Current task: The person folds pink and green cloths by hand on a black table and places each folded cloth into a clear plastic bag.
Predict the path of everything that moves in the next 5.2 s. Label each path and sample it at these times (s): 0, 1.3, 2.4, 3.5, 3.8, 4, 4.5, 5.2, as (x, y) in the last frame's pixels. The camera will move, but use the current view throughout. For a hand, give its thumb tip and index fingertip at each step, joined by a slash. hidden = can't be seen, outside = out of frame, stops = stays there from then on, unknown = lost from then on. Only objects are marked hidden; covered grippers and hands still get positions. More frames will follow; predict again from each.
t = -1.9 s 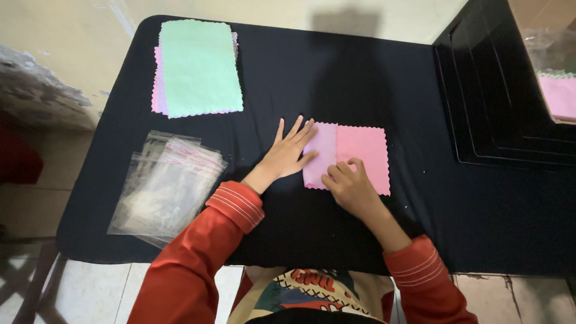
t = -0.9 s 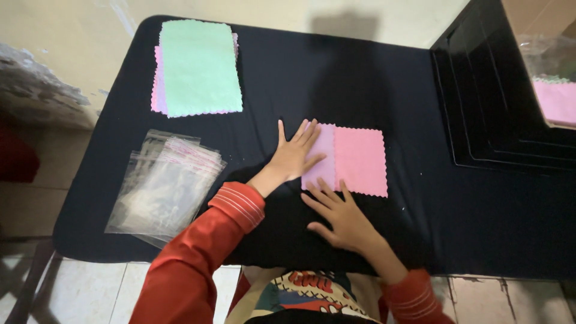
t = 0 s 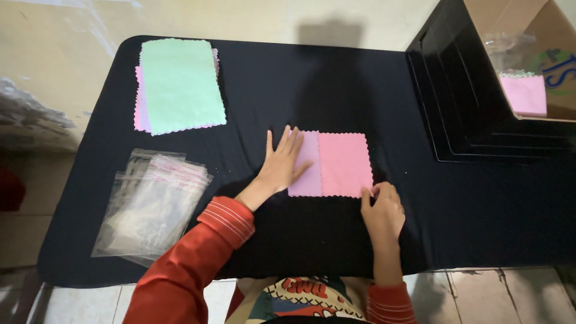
pink and lilac scalloped cloth: (330, 165) (330, 166) (309, 161) (305, 165) stops
left hand: (310, 161)/(303, 135) (306, 153)/(301, 132) (298, 137)/(294, 133) (291, 140)/(299, 128) (304, 153)/(305, 133) (306, 155)/(301, 134) (326, 141)/(316, 126) (341, 138)/(325, 128)
right hand: (364, 192)/(375, 194) (369, 190)/(375, 183) (304, 191)/(298, 186) (318, 164)/(312, 149) (305, 149)/(308, 131) (309, 153)/(312, 133) (311, 159)/(317, 134) (309, 166)/(315, 141)

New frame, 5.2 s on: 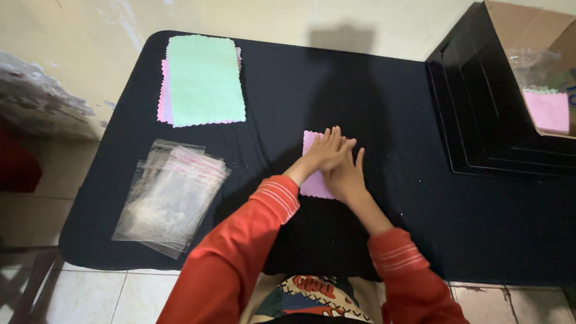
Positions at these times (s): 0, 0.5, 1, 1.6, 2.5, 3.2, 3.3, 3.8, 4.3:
left hand: (357, 142)/(340, 131) (353, 139)/(338, 134) (347, 154)/(341, 134) (312, 196)/(314, 184) (312, 194)/(313, 186) (312, 162)/(310, 161) (308, 161)/(306, 163) stops
right hand: (323, 167)/(330, 143) (320, 193)/(334, 171) (325, 225)/(337, 197) (345, 192)/(340, 189) (337, 195)/(335, 187) (341, 167)/(337, 167) (341, 165)/(337, 166) (342, 163)/(343, 167) (343, 159)/(346, 156)

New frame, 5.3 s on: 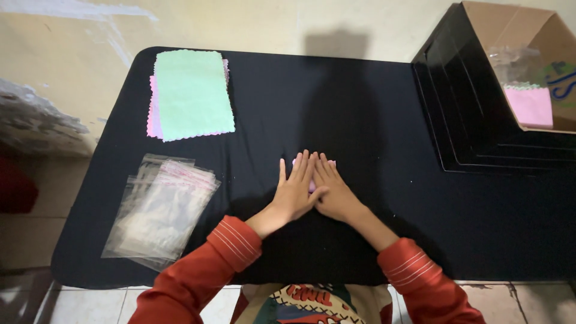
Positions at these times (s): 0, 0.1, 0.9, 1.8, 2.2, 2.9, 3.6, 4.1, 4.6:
pink and lilac scalloped cloth: (313, 176) (313, 176) (317, 176) (327, 169) (325, 164) stops
left hand: (328, 188)/(313, 157) (329, 190)/(313, 158) (319, 169)/(311, 159) (320, 146)/(322, 136) (313, 154)/(307, 140) (334, 181)/(318, 152) (333, 177)/(317, 150) (339, 190)/(323, 153) (340, 190)/(319, 153)
right hand: (307, 199)/(308, 163) (307, 200)/(309, 162) (347, 158)/(345, 143) (340, 160)/(337, 151) (340, 160)/(348, 150) (325, 181)/(320, 151) (327, 172)/(331, 148) (322, 176)/(323, 152) (321, 175)/(323, 151)

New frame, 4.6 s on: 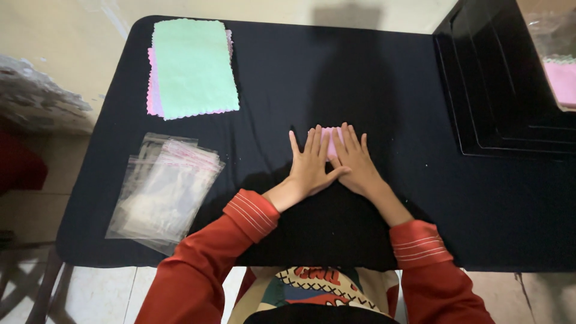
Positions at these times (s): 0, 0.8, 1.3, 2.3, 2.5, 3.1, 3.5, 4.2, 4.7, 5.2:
clear plastic bag: hidden (176, 187) (180, 193) (304, 181) (309, 186) (315, 184) (315, 186) (310, 174) (316, 206) (326, 195)
left hand: (350, 172)/(328, 133) (208, 185)/(189, 171) (203, 192)/(195, 181) (285, 172)/(301, 174) (293, 173)/(308, 172) (311, 184)/(320, 180) (309, 176)/(330, 172) (317, 182)/(326, 171) (324, 202)/(316, 190) (322, 174)/(330, 180)
right hand: (330, 157)/(333, 130) (347, 139)/(355, 111) (348, 143)/(357, 112) (358, 178)/(318, 151) (330, 177)/(326, 174) (341, 182)/(331, 174) (339, 176)/(333, 175) (336, 162)/(327, 159) (324, 218)/(318, 208) (330, 127)/(329, 117)

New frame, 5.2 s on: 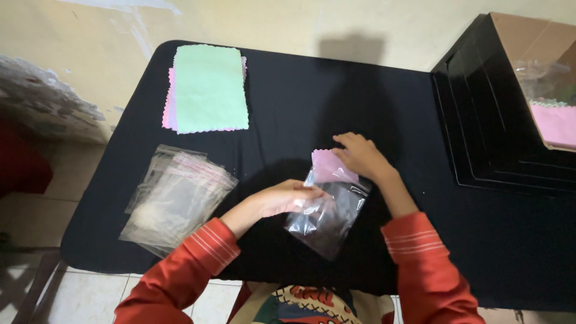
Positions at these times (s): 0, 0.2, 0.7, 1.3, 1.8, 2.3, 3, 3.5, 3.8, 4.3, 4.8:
pink and lilac scalloped cloth: (335, 166) (334, 162) (337, 166) (372, 124) (347, 145) (339, 160) (341, 165) (342, 171) (343, 174) (346, 181) (341, 185)
clear plastic bag: (328, 212) (319, 213) (317, 202) (319, 197) (321, 197) (320, 198) (314, 198) (314, 199) (314, 201) (314, 206) (313, 206)
left hand: (325, 191)/(332, 197) (321, 191)/(327, 192) (322, 189)/(325, 188) (323, 190)/(324, 186) (325, 186)/(326, 185) (323, 183)/(329, 180) (316, 176)/(326, 172) (318, 178)/(327, 174) (319, 181)/(327, 178) (322, 188)/(328, 180) (321, 188)/(326, 181)
right hand: (334, 148)/(333, 139) (332, 159)/(331, 142) (333, 165)/(339, 150) (367, 130)/(382, 118) (349, 149)/(358, 137) (342, 163)/(345, 145) (343, 168)/(341, 148) (341, 171)/(338, 155) (340, 175)/(337, 158) (328, 176)/(334, 161) (321, 181)/(327, 169)

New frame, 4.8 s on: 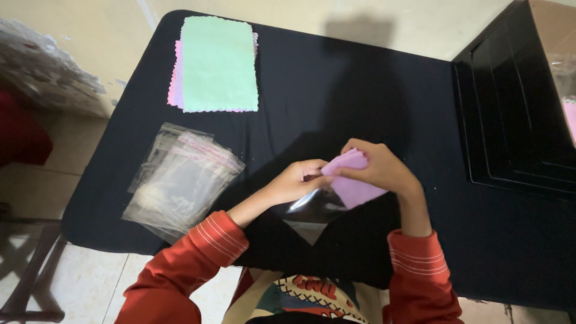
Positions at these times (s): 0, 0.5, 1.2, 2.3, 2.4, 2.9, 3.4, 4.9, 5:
pink and lilac scalloped cloth: (355, 178) (349, 171) (336, 186) (332, 178) (332, 173) (331, 177) (327, 182) (326, 155) (329, 152)
clear plastic bag: (322, 198) (323, 195) (322, 202) (325, 186) (325, 181) (325, 184) (325, 182) (331, 144) (334, 139)
left hand: (331, 180)/(337, 172) (330, 180)/(338, 168) (331, 190)/(338, 177) (331, 184)/(335, 178) (329, 184)/(333, 179) (331, 184)/(332, 181) (333, 183)/(334, 179) (317, 150)/(320, 123) (310, 143)/(314, 127)
right hand: (333, 173)/(340, 160) (359, 166)/(353, 150) (342, 176)/(335, 166) (340, 170)/(337, 164) (342, 167)/(339, 161) (337, 167)/(337, 163) (330, 173)/(331, 168) (351, 139)/(350, 139) (354, 134)/(353, 135)

